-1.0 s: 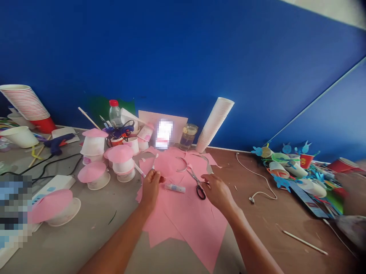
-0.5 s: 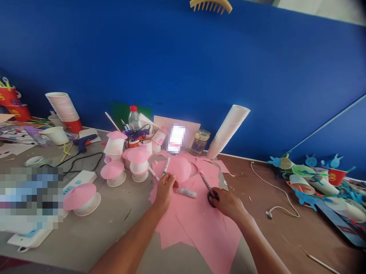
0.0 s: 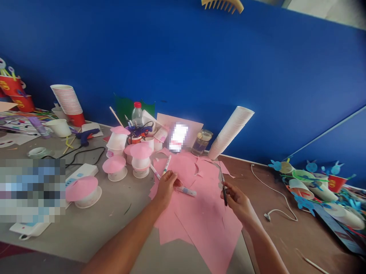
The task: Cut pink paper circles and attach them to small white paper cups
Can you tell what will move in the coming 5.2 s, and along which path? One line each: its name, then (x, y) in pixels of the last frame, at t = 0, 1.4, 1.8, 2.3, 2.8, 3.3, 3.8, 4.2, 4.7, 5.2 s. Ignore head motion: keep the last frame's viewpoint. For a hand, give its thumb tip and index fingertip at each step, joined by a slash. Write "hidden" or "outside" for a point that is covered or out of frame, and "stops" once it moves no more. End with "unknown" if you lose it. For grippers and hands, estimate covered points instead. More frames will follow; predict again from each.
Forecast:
black-handled scissors: (224, 188) (196, 203) (195, 202) (195, 201) stops
left hand: (178, 173)/(177, 178) (182, 174)/(179, 180) (183, 177)/(180, 182) (185, 177)/(181, 183) stops
right hand: (222, 193)/(221, 184) (193, 207)/(189, 201) (192, 207)/(188, 201) stops

